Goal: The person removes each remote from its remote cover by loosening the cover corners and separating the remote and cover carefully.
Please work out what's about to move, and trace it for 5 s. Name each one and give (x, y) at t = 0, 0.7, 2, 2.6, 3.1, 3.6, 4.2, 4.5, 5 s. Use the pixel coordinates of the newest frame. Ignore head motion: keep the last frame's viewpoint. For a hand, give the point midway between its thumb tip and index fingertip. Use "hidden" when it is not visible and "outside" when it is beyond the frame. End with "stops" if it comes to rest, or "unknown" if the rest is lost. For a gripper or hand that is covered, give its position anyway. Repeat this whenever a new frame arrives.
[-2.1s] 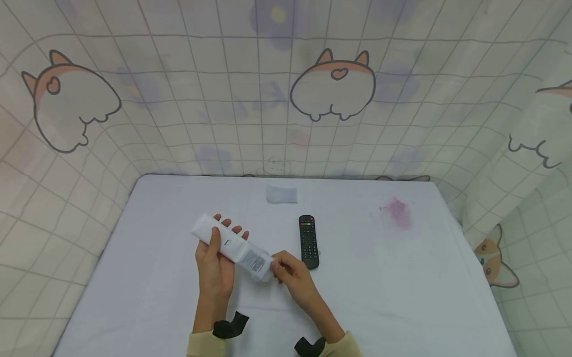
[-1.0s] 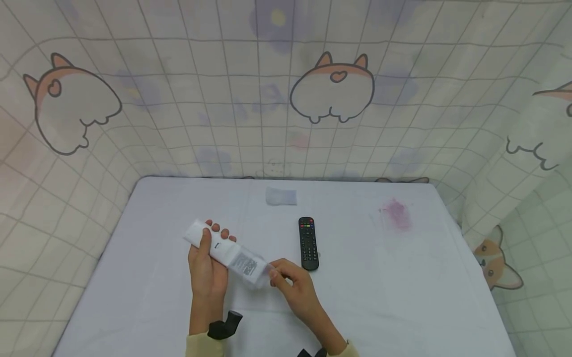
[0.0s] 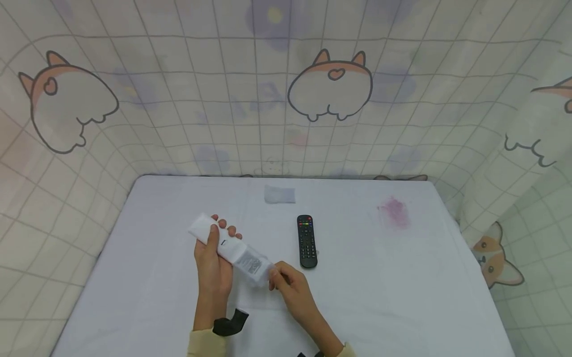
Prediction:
translucent remote cover: (254, 266) (259, 262) (258, 268) (264, 265) (268, 267) (267, 269) stops
right hand: (270, 271) (263, 270) (270, 281) (274, 272) (280, 262) (280, 266) (280, 267) stops

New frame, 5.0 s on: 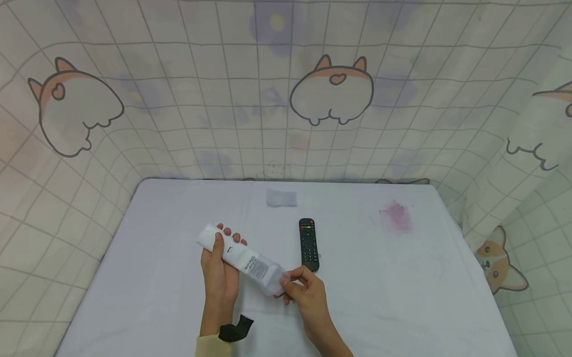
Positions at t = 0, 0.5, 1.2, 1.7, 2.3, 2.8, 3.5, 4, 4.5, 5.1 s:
translucent remote cover: (268, 275) (268, 277) (269, 279) (268, 281) (267, 284) (270, 290) (269, 295) (270, 298) (271, 300) (270, 304)
right hand: (281, 274) (281, 277) (282, 280) (282, 280) (283, 280) (277, 273) (276, 278) (275, 280) (276, 284) (274, 288)

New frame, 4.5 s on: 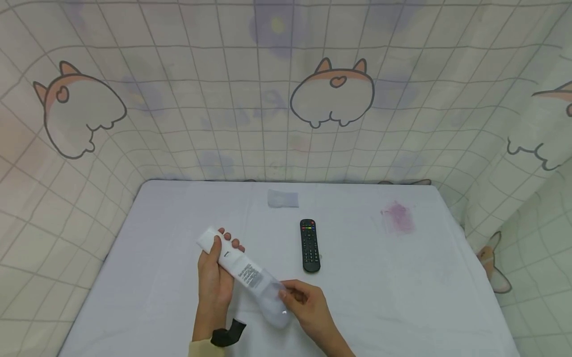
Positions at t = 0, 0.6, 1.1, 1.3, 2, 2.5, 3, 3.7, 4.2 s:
white remote control: (232, 261) (229, 262) (226, 262) (226, 262) (227, 260) (228, 259) (196, 258) (203, 262) (205, 265)
translucent remote cover: (273, 301) (271, 305) (270, 305) (270, 305) (271, 303) (273, 301) (289, 301) (308, 268) (320, 231)
left hand: (223, 230) (219, 231) (216, 231) (216, 232) (216, 231) (216, 230) (184, 232) (189, 236) (190, 237)
right hand: (277, 285) (275, 289) (275, 289) (275, 289) (276, 289) (278, 287) (295, 286) (313, 257) (325, 225)

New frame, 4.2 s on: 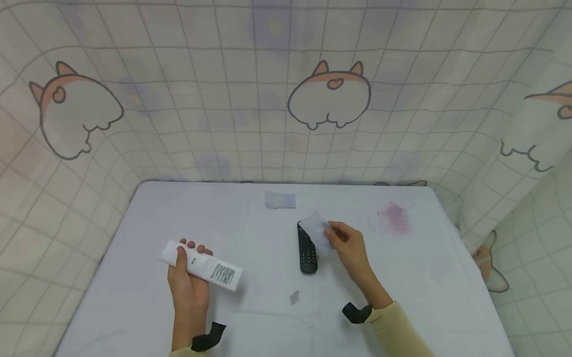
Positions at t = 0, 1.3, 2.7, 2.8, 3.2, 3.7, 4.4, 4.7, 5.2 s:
white remote control: (202, 266) (206, 267) (221, 261) (224, 260) (239, 255) (256, 258) (277, 270) (276, 268) (274, 262)
translucent remote cover: (317, 232) (336, 211) stops
left hand: (188, 238) (191, 239) (210, 233) (216, 232) (239, 232) (269, 248) (288, 276) (286, 277) (280, 269)
right hand: (322, 226) (342, 204) (333, 215) (327, 220) (305, 247) (286, 257) (285, 252) (284, 251) (284, 245)

